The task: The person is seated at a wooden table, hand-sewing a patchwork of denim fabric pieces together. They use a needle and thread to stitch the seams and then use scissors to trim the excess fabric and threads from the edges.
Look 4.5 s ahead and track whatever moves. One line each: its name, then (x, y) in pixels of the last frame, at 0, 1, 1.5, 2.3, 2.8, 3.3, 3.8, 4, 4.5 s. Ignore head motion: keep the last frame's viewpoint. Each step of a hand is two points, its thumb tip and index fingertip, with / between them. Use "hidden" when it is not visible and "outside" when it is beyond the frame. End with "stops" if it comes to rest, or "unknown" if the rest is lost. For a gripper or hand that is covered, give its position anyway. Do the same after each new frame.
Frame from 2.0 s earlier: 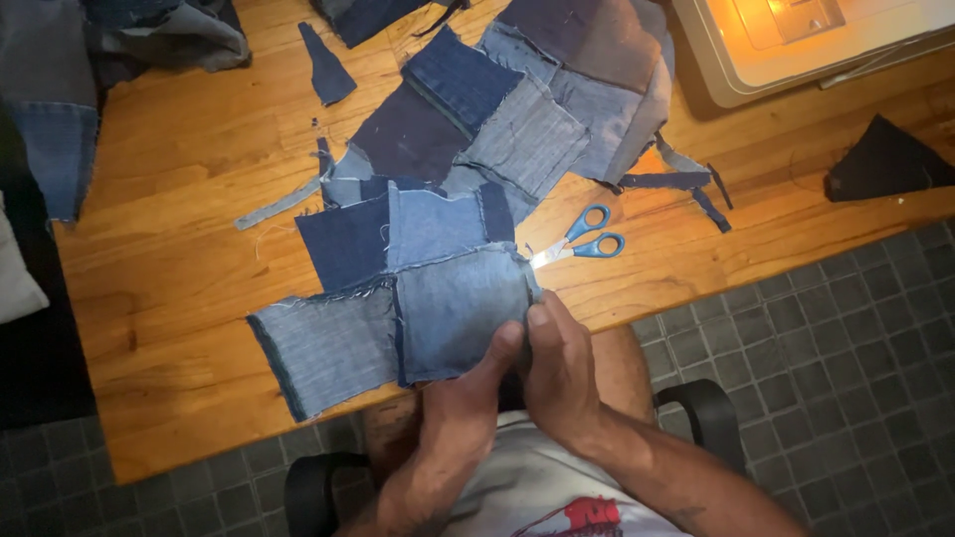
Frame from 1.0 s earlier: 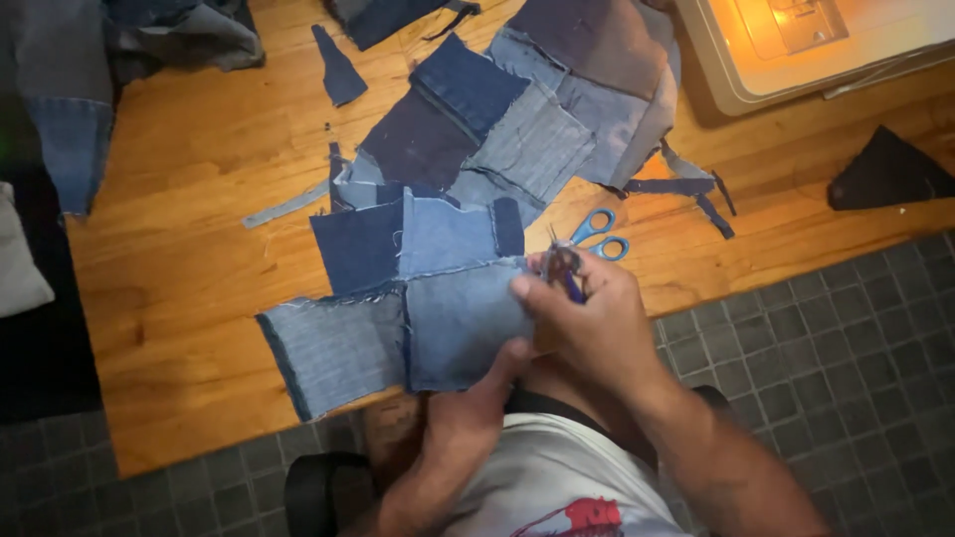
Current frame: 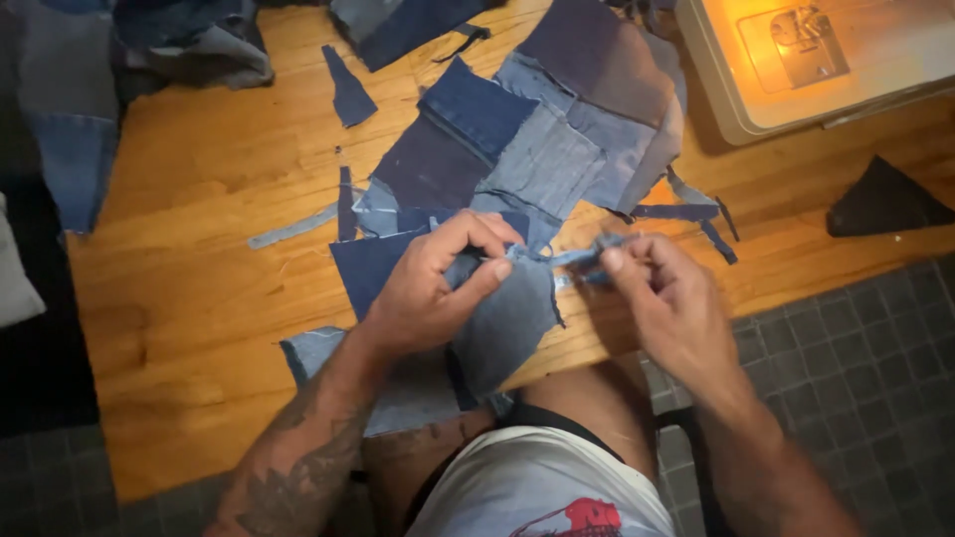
purple thread snips: (569, 285) (536, 285) (533, 282) (534, 281) (535, 281) (537, 279) (573, 284) (588, 286) (583, 234)
long frayed light denim strip: (575, 255) (532, 261) (533, 260) hidden hidden hidden (530, 269) hidden hidden
left hand: (507, 264)/(497, 263) (501, 264)/(499, 268) (501, 267)/(500, 267) (502, 264)/(496, 266) (506, 267)/(502, 269) (508, 268)/(503, 272) (506, 266)/(501, 268) (511, 269)/(506, 274) (510, 277)/(501, 283)
right hand: (609, 254)/(611, 268) (532, 307)/(551, 312) (528, 302)/(545, 311) (538, 292)/(543, 310) (529, 293)/(545, 311) (529, 290)/(546, 311) (543, 296)/(546, 322) (537, 286)/(566, 267) (543, 249)/(548, 259)

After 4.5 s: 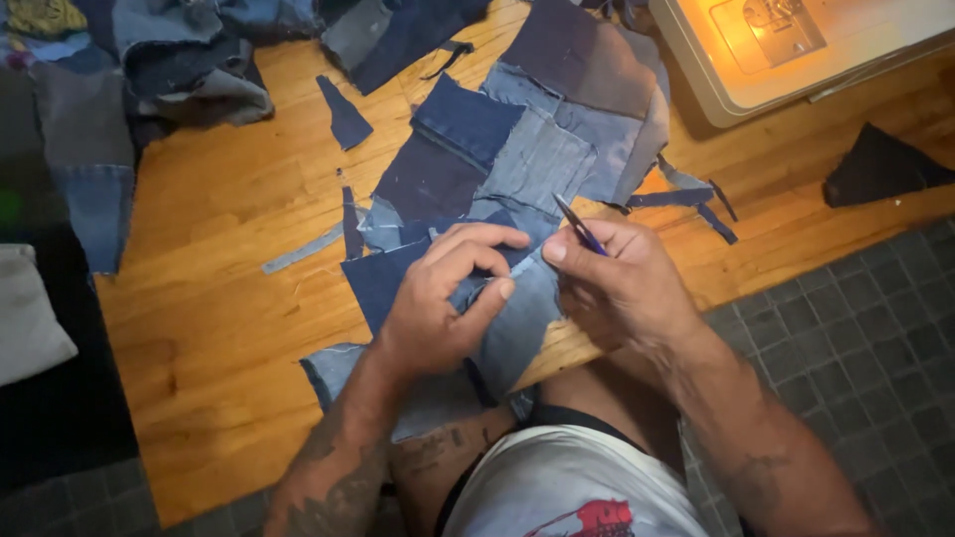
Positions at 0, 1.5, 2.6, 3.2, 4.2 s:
denim patchwork piece: (485, 298) (493, 311) (492, 333) (485, 318) (472, 318)
purple thread snips: (580, 228) (560, 270) (577, 250) (553, 281) hidden
left hand: (514, 275)/(506, 282) (530, 274)/(526, 256) (537, 298)/(511, 266) (515, 276)/(531, 248) (521, 281)/(532, 234)
right hand: (544, 247)/(549, 256) (578, 285)/(567, 257) (543, 263)/(549, 263) (572, 295)/(562, 302) (544, 268)/(530, 296)

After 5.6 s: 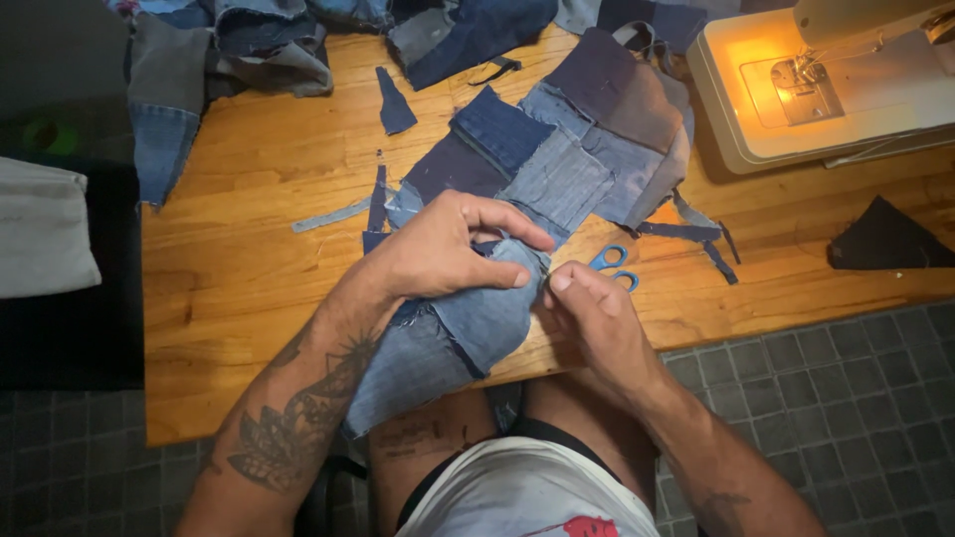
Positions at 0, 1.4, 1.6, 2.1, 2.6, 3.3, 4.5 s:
denim patchwork piece: (475, 306) (474, 314) (473, 314) (472, 312) (463, 300) (452, 306) (475, 262)
purple thread snips: hidden hidden hidden (585, 271) (593, 293) (516, 289) (596, 284)
long frayed light denim strip: hidden hidden hidden (562, 238) (328, 205) (293, 257) (293, 257)
left hand: (527, 280)/(548, 240) (539, 295)/(565, 261) (538, 296)/(566, 260) (529, 290)/(568, 216) (338, 208)/(335, 178) (428, 301)/(433, 298) (358, 314)/(363, 319)
right hand: (554, 276)/(542, 300) (563, 267)/(544, 254) (558, 271)/(540, 276) (545, 279)/(548, 263) (565, 302)/(568, 299) (530, 306)/(502, 255) (576, 242)/(568, 228)

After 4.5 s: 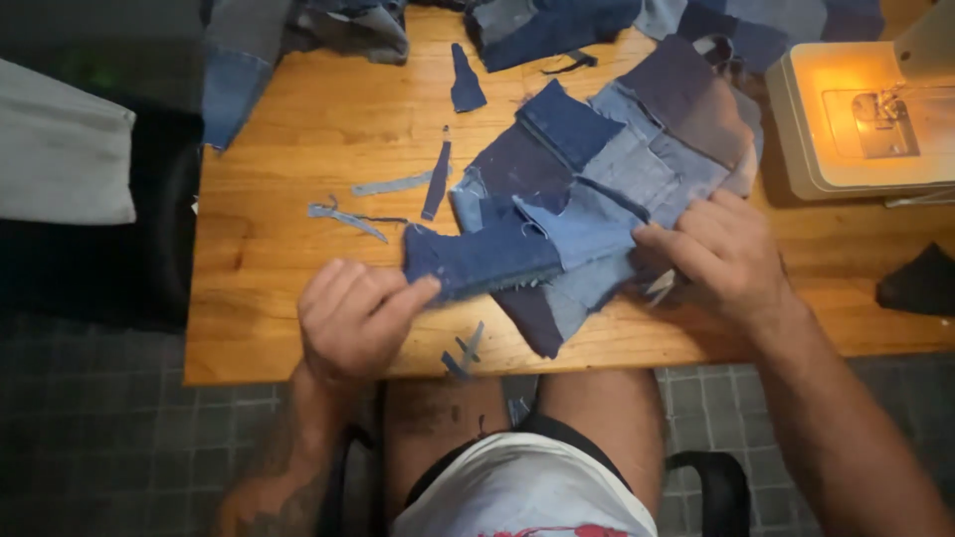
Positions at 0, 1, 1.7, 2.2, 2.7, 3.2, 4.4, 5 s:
denim patchwork piece: (545, 246) (504, 266) (518, 254) (528, 250) (527, 255) (533, 266) stops
purple thread snips: (661, 285) hidden (616, 161) (664, 348) (646, 372) (637, 337) (640, 359) (642, 367)
left hand: (430, 279)/(434, 286) (418, 357)/(425, 342) (578, 377)/(574, 386) (513, 321)/(446, 283) (513, 299)/(501, 279) (564, 325)/(546, 306) (607, 340)/(565, 296) (592, 344)/(555, 304)
right hand: (646, 241)/(641, 226) (581, 120)/(587, 139) (566, 169)/(552, 168) (623, 332)/(603, 341) (600, 361)/(608, 344) (577, 332)/(581, 336) (604, 352)/(599, 339) (607, 369)/(593, 359)

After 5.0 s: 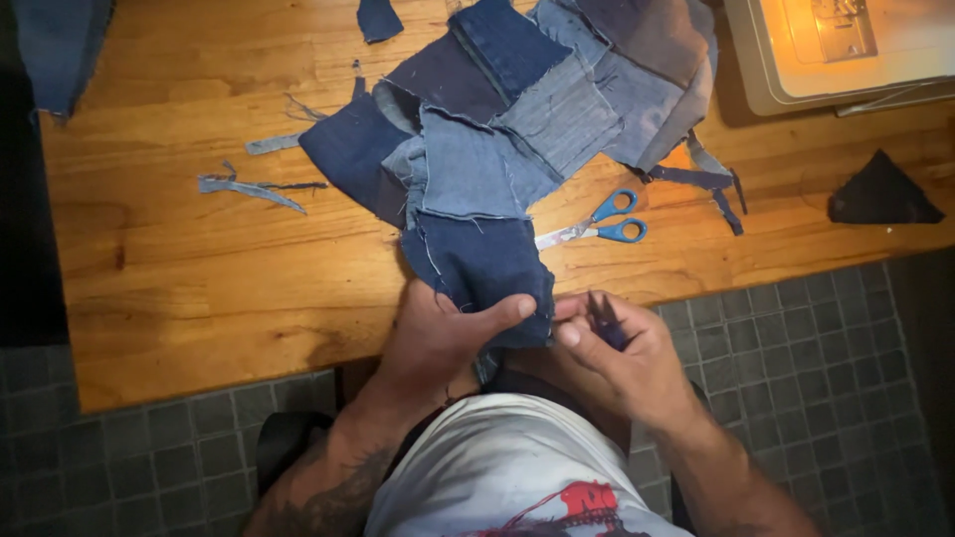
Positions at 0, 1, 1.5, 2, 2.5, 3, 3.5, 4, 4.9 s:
denim patchwork piece: (475, 224) (448, 204) (458, 190) (475, 206) (489, 195) (460, 200) (452, 216) (428, 230) (433, 225)
purple thread snips: (606, 322) (663, 252) (691, 217) stops
left hand: (551, 302)/(508, 261) (488, 249)/(455, 195) (498, 273)/(480, 206) (496, 298)/(467, 207) (534, 246)/(499, 220) (527, 245)/(480, 204) (496, 280)/(489, 218) (481, 284)/(477, 227) (478, 297)/(471, 211)
right hand: (570, 325)/(554, 315) (645, 260)/(613, 215) (489, 304)/(501, 239) (547, 187)/(552, 199) (582, 181)/(583, 178) (505, 202)/(494, 191) (519, 179)/(516, 181) (471, 242)/(424, 243) (505, 254)/(452, 236)

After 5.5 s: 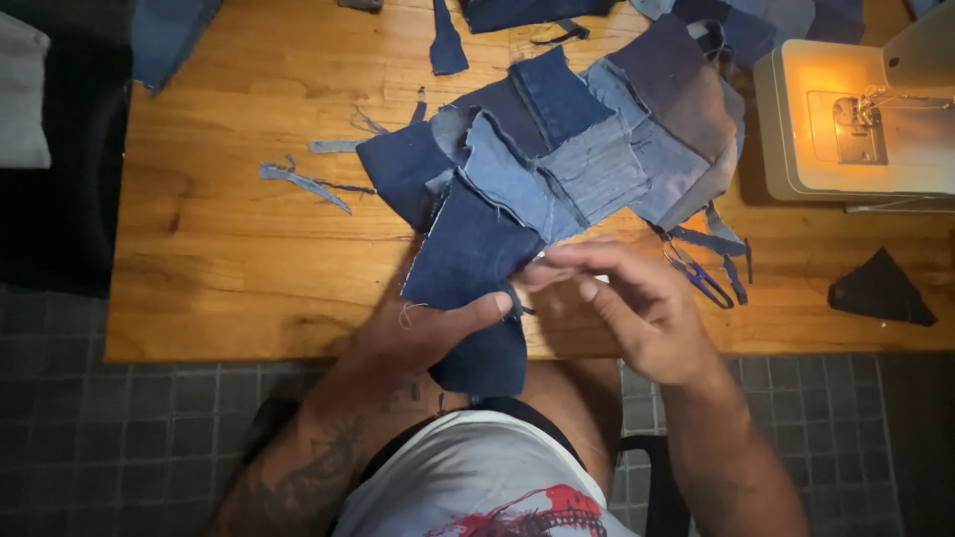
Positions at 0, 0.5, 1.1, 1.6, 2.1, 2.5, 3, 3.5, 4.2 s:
denim patchwork piece: (477, 246) (509, 237) (495, 232) (520, 216) (526, 237) (526, 250) (520, 271) (501, 289) (475, 281)
blue-handled scissors: (606, 284) (606, 284) (606, 284) (649, 292) (657, 331) (580, 472) (597, 514) (574, 513) (575, 529)
left hand: (504, 296)/(496, 235) (564, 299)/(518, 263) (567, 290)/(524, 238) (590, 273)/(527, 231) (549, 291)/(515, 261) (561, 303)/(541, 266) (556, 348)/(545, 306) (534, 388)/(509, 329) (501, 458)/(506, 460)
right hand: (580, 286)/(552, 256) (573, 222)/(559, 234) (567, 198)/(564, 182) (644, 333)/(635, 305) (643, 376)/(647, 331) (558, 523)/(552, 469) outside/(549, 502) (543, 536)/(531, 493) outside/(529, 507)

